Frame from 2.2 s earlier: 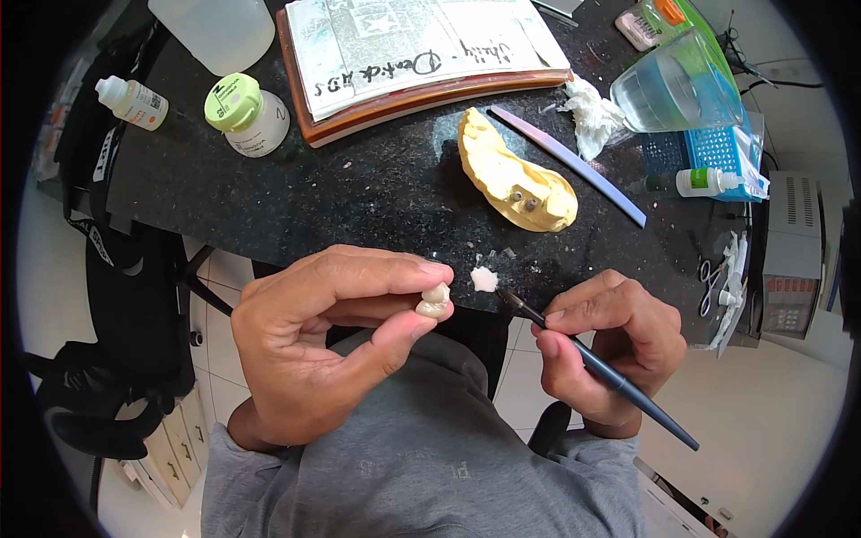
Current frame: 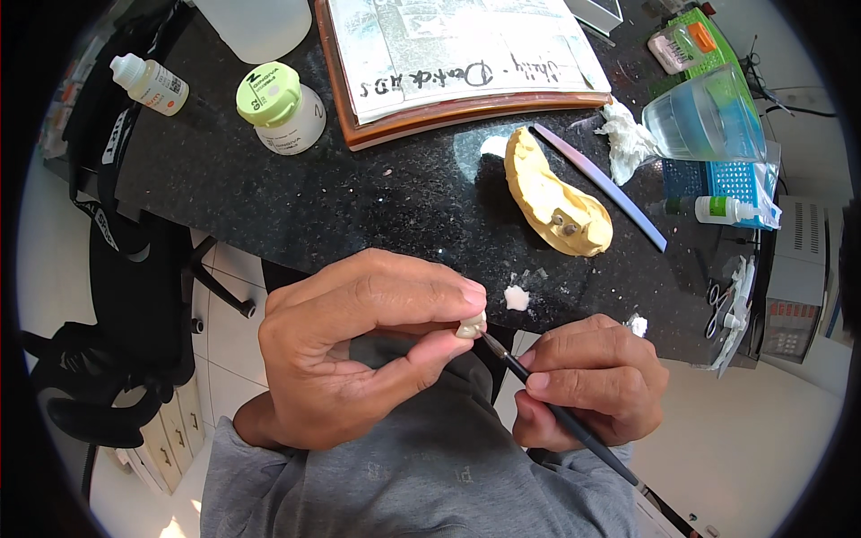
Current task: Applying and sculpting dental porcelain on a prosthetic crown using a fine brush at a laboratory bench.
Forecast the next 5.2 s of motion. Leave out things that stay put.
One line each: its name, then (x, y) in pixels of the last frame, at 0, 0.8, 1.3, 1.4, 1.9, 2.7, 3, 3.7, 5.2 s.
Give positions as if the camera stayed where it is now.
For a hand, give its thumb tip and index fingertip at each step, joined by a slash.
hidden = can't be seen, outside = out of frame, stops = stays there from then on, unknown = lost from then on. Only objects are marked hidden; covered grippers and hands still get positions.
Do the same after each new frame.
dark-handled fine brush: (561, 410) (592, 409) (620, 383) (616, 385) (557, 406) (558, 407) (560, 407) (617, 384) (560, 405)
left hand: (452, 336)/(465, 298) (454, 335)/(462, 294) (452, 333)/(460, 281) (449, 333)/(451, 286) (458, 335)/(453, 289) (460, 332)/(462, 287) (460, 334)/(461, 289) (458, 334)/(451, 288) unknown
right hand: (498, 390)/(527, 374) (538, 401)/(576, 384) (559, 352)/(584, 339) (556, 355)/(582, 339) (497, 409)/(534, 387) (502, 397)/(538, 380) (504, 398)/(536, 382) (562, 358)/(586, 342) (505, 399)/(543, 386)

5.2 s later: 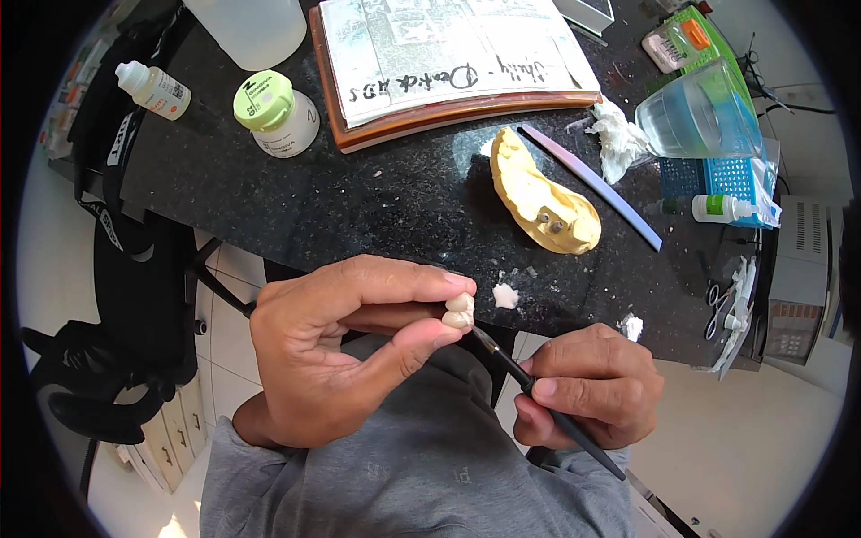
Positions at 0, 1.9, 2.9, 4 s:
dark-handled fine brush: (550, 403) (550, 404) (613, 384) (555, 409)
right hand: (496, 398)/(533, 384) (497, 399)/(530, 383) (558, 357)/(584, 342) (509, 417)/(539, 394)

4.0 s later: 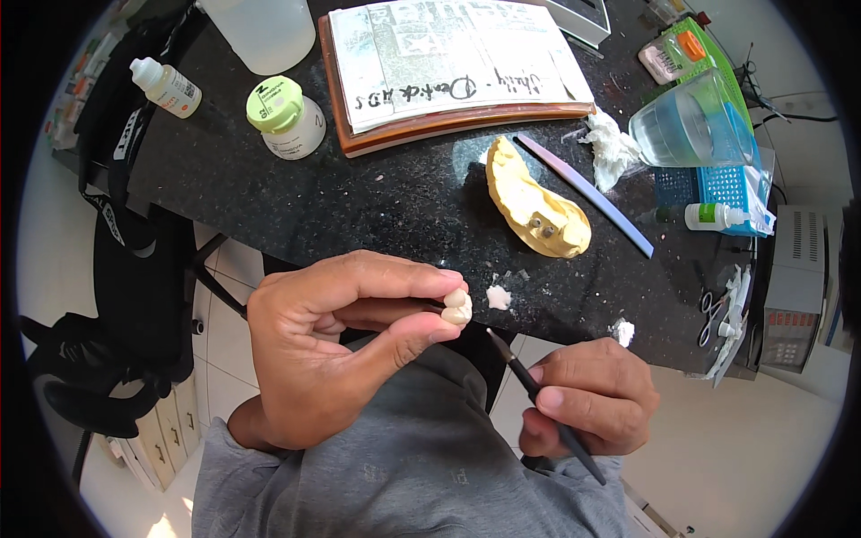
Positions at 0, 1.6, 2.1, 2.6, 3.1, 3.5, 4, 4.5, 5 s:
dark-handled fine brush: (548, 408) (595, 392) (601, 382) (590, 381) (542, 397) stops
left hand: (452, 327)/(440, 279) (450, 320)/(435, 274) (438, 314)/(427, 275) (437, 315)/(438, 278) (448, 321)/(437, 283) stops
right hand: (502, 416)/(532, 392) (542, 396)/(581, 373) (541, 358)/(574, 347) (534, 369)/(568, 349) (494, 399)/(533, 383) (493, 394)/(529, 378) unknown

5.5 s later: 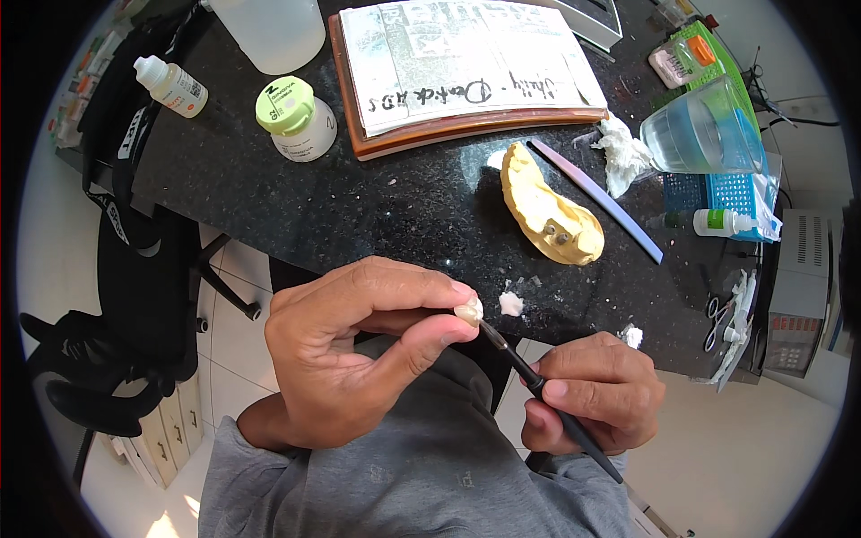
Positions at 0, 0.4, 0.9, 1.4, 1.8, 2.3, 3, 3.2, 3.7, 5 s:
dark-handled fine brush: (552, 401) (601, 387) (613, 382) (611, 383) (556, 406) (550, 402) (547, 400) (548, 400) hidden (617, 391)
right hand: (502, 402)/(543, 384) (553, 398)/(588, 371) (558, 363)/(585, 346) (555, 371)/(588, 347) (514, 409)/(558, 397) (507, 401)/(545, 390) stops

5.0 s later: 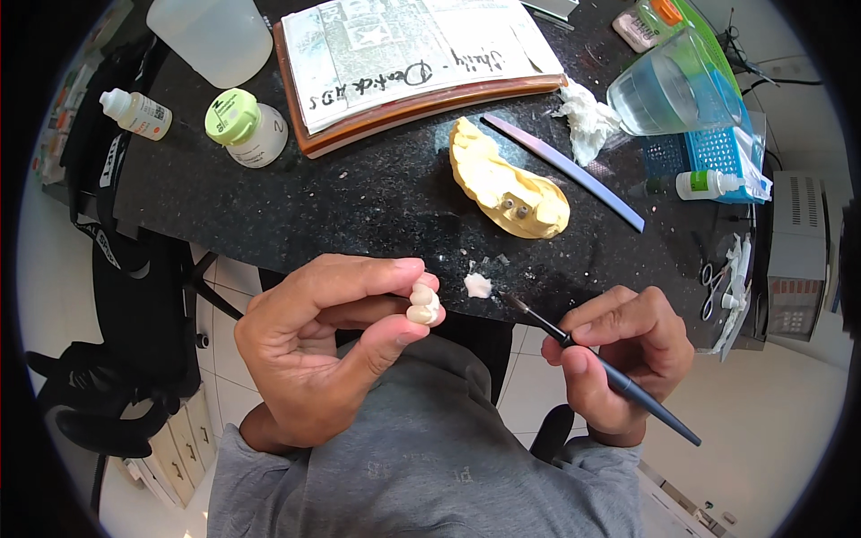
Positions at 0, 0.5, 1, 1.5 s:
dark-handled fine brush: (605, 370) (596, 362) (546, 399) (530, 393)
right hand: (551, 351)/(580, 331) (541, 345)/(572, 329) (491, 408)/(534, 391) (481, 397)/(517, 385)

